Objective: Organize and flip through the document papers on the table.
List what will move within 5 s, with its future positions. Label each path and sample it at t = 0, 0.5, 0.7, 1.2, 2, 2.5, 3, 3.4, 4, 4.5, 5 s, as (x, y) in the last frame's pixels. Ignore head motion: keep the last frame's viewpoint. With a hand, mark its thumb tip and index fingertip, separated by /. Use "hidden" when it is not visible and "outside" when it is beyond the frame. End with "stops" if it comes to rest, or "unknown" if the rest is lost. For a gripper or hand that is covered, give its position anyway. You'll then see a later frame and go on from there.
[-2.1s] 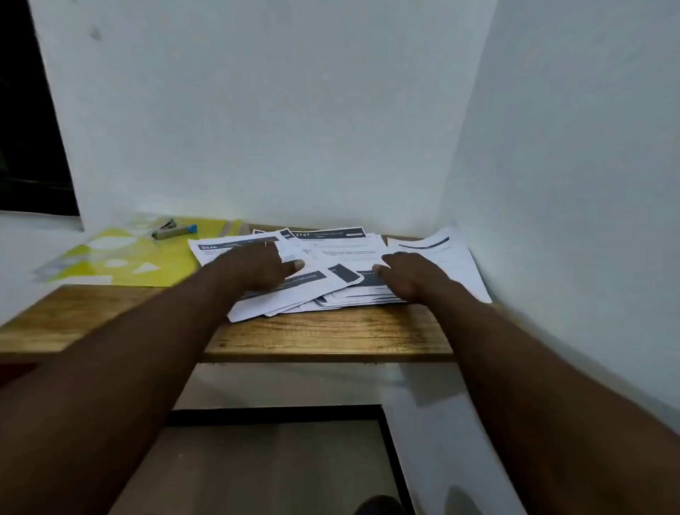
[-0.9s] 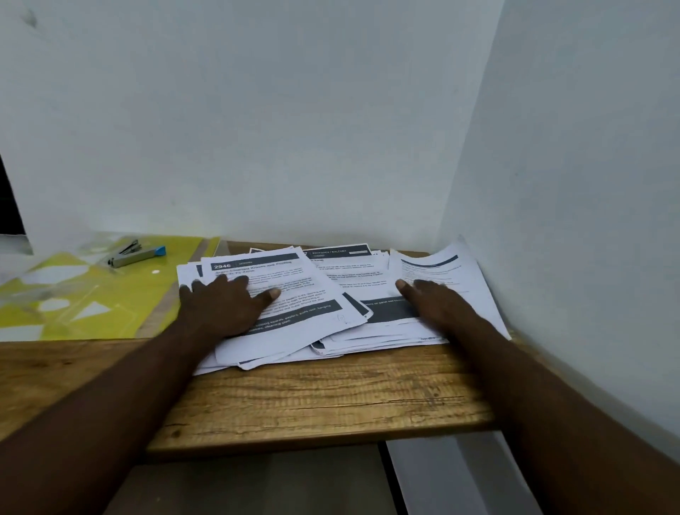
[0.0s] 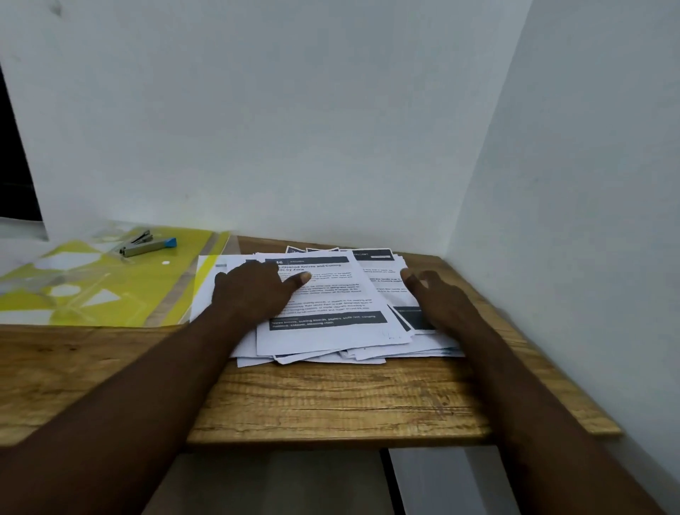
stack of printed white papers: (324, 306) (305, 306) (303, 307) (305, 311) (290, 309) (282, 312) (280, 315) (280, 312) (341, 284) (338, 267) (327, 265)
left hand: (309, 270)/(276, 278) (268, 276)/(233, 266) (270, 278)/(235, 271) (270, 273)/(249, 269) (239, 274)/(227, 271) (227, 276)/(214, 273) (225, 276)/(217, 271) (228, 275)/(217, 270) (278, 260)/(247, 275) (288, 271)/(289, 271) (270, 266)/(278, 253)
right hand: (405, 269)/(418, 275) (350, 277)/(368, 282) (348, 271)/(369, 275) (341, 286)/(358, 284) (320, 299)/(331, 278) (302, 270)/(325, 274) (296, 274)/(308, 272) (299, 293)/(295, 283) (368, 279)/(371, 259) (372, 259)/(366, 246) (361, 274)/(357, 252)

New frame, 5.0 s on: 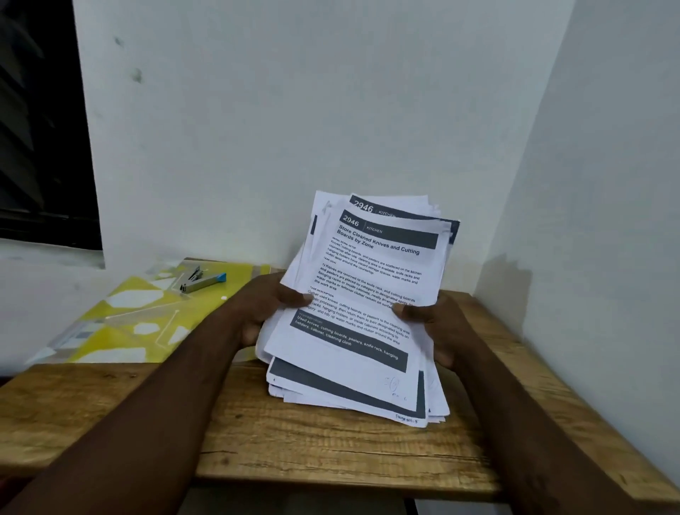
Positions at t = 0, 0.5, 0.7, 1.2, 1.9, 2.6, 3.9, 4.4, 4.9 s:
stack of printed white papers: (361, 304) (376, 230) (365, 258) (363, 252) (361, 258) (366, 255) (361, 251) stops
left hand: (309, 304)/(315, 290) (328, 245)/(332, 226) (327, 281)/(330, 267) (324, 258)/(327, 248) (318, 247)/(320, 246) (326, 263)/(326, 273) (328, 224)/(322, 223) (332, 280)/(329, 278) (321, 266)/(322, 265)
right hand: (394, 314)/(390, 292) (406, 235)/(414, 217) (391, 290)/(395, 278) (401, 275)/(403, 264) (396, 275)/(391, 264) (388, 286)/(385, 283) (407, 241)/(411, 231) (375, 295)/(374, 284) (381, 282)/(380, 275)

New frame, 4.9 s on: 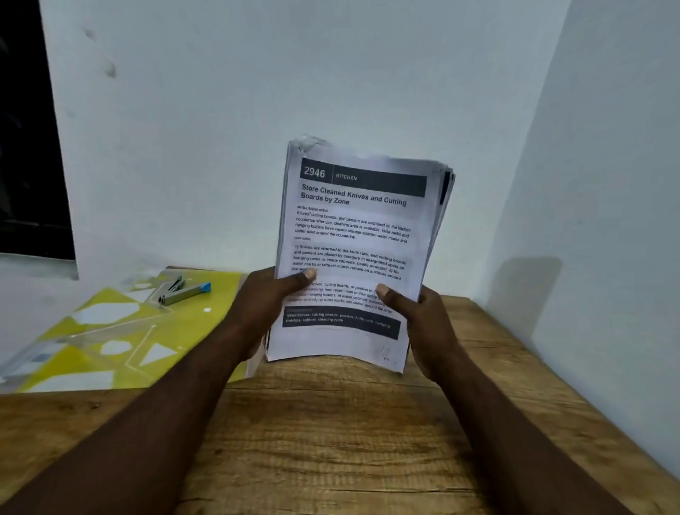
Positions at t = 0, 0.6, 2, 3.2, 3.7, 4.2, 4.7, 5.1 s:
stack of printed white papers: (353, 258) (364, 257) (378, 255) (365, 252) (356, 251) (367, 270) (373, 276) (362, 266)
left hand: (313, 272)/(314, 271) (342, 290)/(334, 299) (355, 311)/(349, 292) (345, 323)/(336, 317) (339, 309)/(331, 302) (332, 309)/(326, 305) (310, 274)/(324, 290) (306, 272)/(316, 281)
right hand: (379, 289)/(377, 281) (383, 290)/(378, 286) (358, 310)/(359, 302) (365, 329)/(361, 314) (366, 301)/(367, 296) (391, 310)/(389, 300) (397, 314)/(392, 300) (396, 307)/(393, 295)

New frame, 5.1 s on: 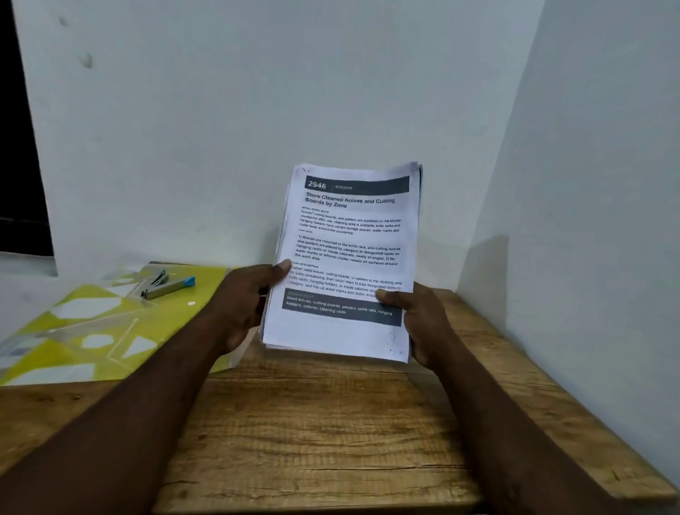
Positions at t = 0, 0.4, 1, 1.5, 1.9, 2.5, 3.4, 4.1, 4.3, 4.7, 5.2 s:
stack of printed white papers: (344, 258) (342, 251) (340, 254) (334, 255) (330, 253) (349, 254) (362, 269) (353, 272) stops
left hand: (289, 264)/(300, 273) (299, 258)/(305, 263) (315, 168)/(318, 85) (305, 161)/(306, 129) (304, 158)/(305, 118) (314, 236)/(315, 226) (334, 237)/(328, 234) (328, 229)/(326, 229) (326, 244)/(325, 236) (317, 256)/(320, 247) (317, 258)/(317, 249)
right hand: (378, 297)/(374, 286) (374, 284)/(372, 270) (379, 273)/(371, 267) (379, 264)/(376, 256) (380, 212)/(374, 216) (409, 195)/(408, 189) (380, 179)/(387, 152) (267, 171)/(266, 138) (264, 173)/(256, 119) (382, 175)/(401, 169) (401, 273)/(386, 277)

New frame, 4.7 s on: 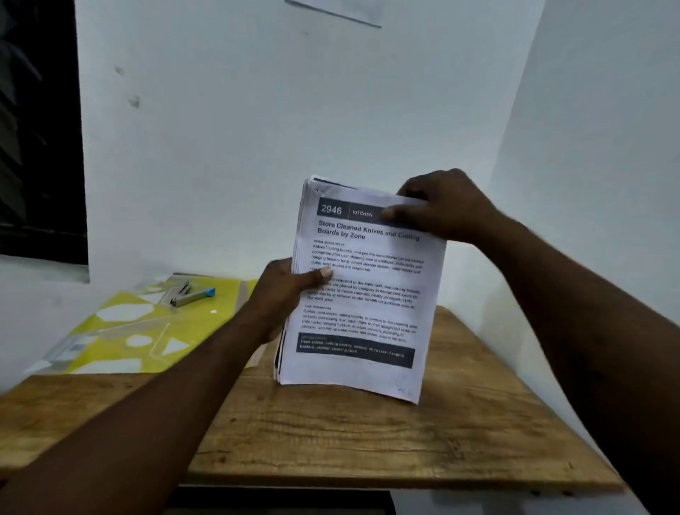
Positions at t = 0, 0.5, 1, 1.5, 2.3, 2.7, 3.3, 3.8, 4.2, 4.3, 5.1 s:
stack of printed white papers: (358, 289) (358, 284) (356, 272) (361, 265) (360, 266) (359, 267) (356, 272) stops
left hand: (327, 275)/(330, 267) (327, 276)/(326, 268) (327, 297)/(330, 288) (330, 303)/(330, 295) (331, 285)/(332, 293) (330, 290)/(332, 293) (325, 269)/(319, 268) (337, 186)/(344, 175) (331, 188)/(332, 176) (330, 188)/(330, 175) (325, 284)/(325, 279)
right hand: (383, 212)/(399, 206) (397, 291)/(385, 293) (383, 300)/(381, 296) (382, 302)/(377, 300) (384, 300)/(376, 298) (381, 306)/(375, 302) stops

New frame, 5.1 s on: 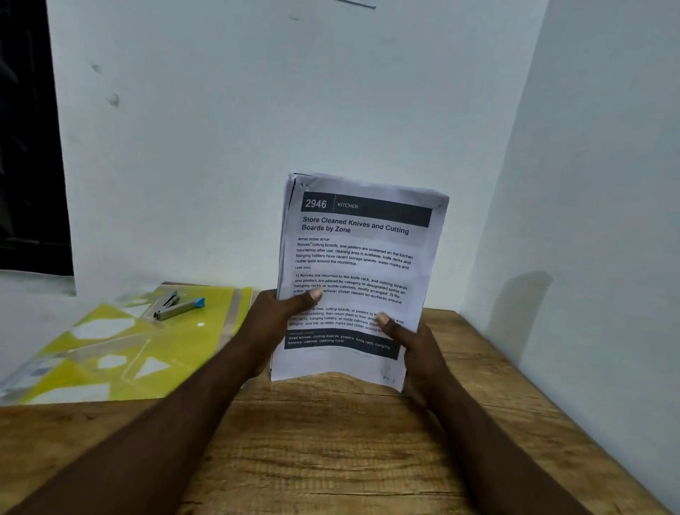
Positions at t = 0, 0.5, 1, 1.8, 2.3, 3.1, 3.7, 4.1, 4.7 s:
stack of printed white papers: (351, 280) (352, 285) (356, 275) (344, 295) (339, 301) (341, 300) (337, 309) stops
left hand: (318, 293)/(320, 287) (318, 301)/(322, 298) (328, 321)/(322, 310) (315, 331)/(318, 321) (312, 327)/(318, 318) (312, 329)/(314, 318) (309, 328)/(310, 310) (306, 325)/(304, 311) (306, 325)/(303, 310)
right hand: (379, 317)/(373, 311) (388, 312)/(380, 304) (380, 319)/(376, 312) (376, 331)/(375, 322) (373, 329)/(373, 321) (381, 332)/(381, 320) (375, 330)/(380, 318) (398, 317)/(382, 323) (387, 324)/(401, 321)

